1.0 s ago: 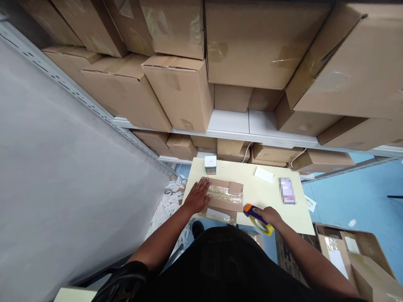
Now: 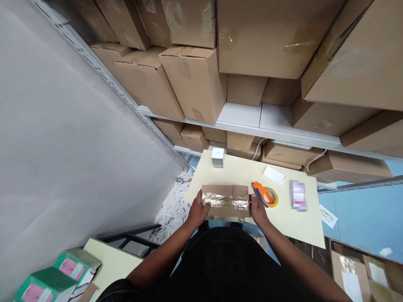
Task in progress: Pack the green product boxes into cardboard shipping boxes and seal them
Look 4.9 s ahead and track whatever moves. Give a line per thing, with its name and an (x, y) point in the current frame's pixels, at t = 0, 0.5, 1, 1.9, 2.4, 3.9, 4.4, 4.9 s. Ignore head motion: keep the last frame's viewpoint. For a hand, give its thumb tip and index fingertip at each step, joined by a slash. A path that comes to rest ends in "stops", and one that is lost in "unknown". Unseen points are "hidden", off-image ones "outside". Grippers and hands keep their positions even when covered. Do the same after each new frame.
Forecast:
small cardboard shipping box: (225, 202) (220, 204) (222, 203) (224, 204) (230, 199) (177, 244) (132, 301) outside
left hand: (208, 202)/(204, 187) (198, 208)/(202, 203) (198, 206)/(202, 193) (204, 207)/(209, 193) (209, 204)/(210, 192) (139, 293)/(138, 273) outside outside
right hand: (252, 194)/(244, 198) (243, 212)/(240, 212) (251, 203)/(243, 201) (243, 198)/(248, 194) (249, 181)/(249, 187) (183, 207)/(190, 205) unknown

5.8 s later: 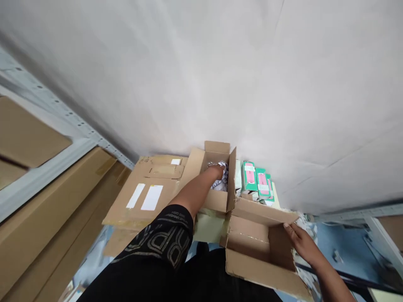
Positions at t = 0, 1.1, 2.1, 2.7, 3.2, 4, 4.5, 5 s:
small cardboard shipping box: (263, 243) (234, 246) (243, 248) outside outside outside stops
crumpled white paper wad: hidden (219, 167) outside stops
right hand: (282, 225)/(278, 222) (259, 224)/(255, 223) (273, 235)/(269, 238) outside unknown

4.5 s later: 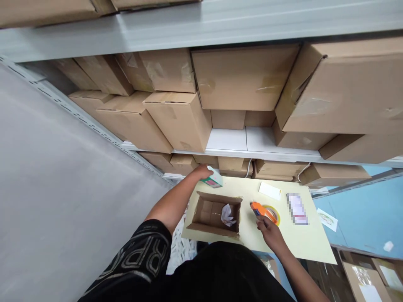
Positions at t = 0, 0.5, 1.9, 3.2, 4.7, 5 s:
small cardboard shipping box: (215, 215) (215, 215) (222, 223) outside outside outside
green product box: (212, 177) (223, 204) outside stops
left hand: (213, 174)/(210, 171) (193, 208)/(188, 194) (200, 226)/(203, 221) unknown
right hand: (258, 221)/(256, 219) (228, 214)/(231, 207) (239, 218)/(238, 219) outside outside outside

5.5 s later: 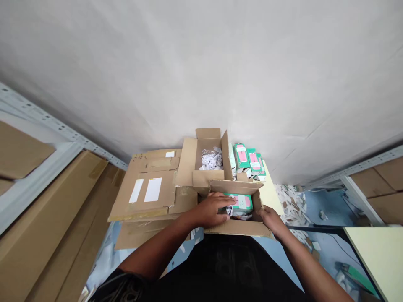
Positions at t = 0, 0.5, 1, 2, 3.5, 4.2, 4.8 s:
small cardboard shipping box: (237, 210) (287, 229) outside outside outside outside outside
crumpled white paper wad: (229, 211) (281, 212) (281, 212) (281, 212) hidden hidden hidden
left hand: (229, 218)/(239, 204) (262, 200)/(262, 191) (374, 244)/(373, 237) outside outside outside outside
right hand: (258, 211)/(258, 215) (312, 253)/(306, 252) outside unknown

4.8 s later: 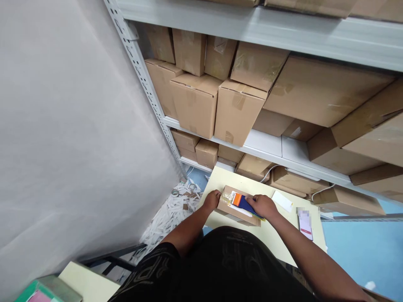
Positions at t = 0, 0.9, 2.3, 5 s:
small cardboard shipping box: (237, 210) (242, 206) (242, 207) (233, 195)
orange and blue tape dispenser: (247, 206) (270, 211) (277, 220) (251, 250)
left hand: (218, 194)/(219, 192) (229, 204)/(233, 191) (226, 199)/(227, 194) (259, 208)/(260, 207)
right hand: (246, 197)/(252, 205) (269, 203)/(275, 212) (261, 215)/(258, 212) (258, 240)/(247, 244)

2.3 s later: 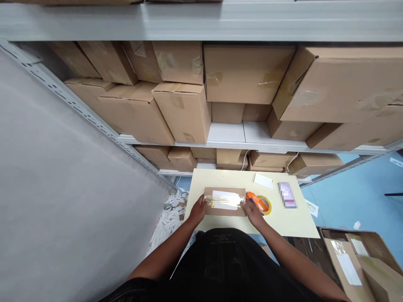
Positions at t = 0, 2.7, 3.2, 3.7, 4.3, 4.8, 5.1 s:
small cardboard shipping box: (225, 201) (216, 193) (220, 198) (228, 199) (231, 192) (222, 198) (226, 198)
orange and blue tape dispenser: (259, 203) (243, 239) (240, 236) (242, 236) (245, 237) (251, 215) (247, 237)
left hand: (207, 199)/(208, 194) (243, 197)/(245, 195) (198, 218)/(204, 201) (230, 227)/(232, 204) (242, 214)/(235, 194) (232, 219)/(234, 197) (240, 214)/(236, 194)
right hand: (243, 204)/(242, 201) (248, 227)/(240, 235) (246, 225)/(237, 231) unknown

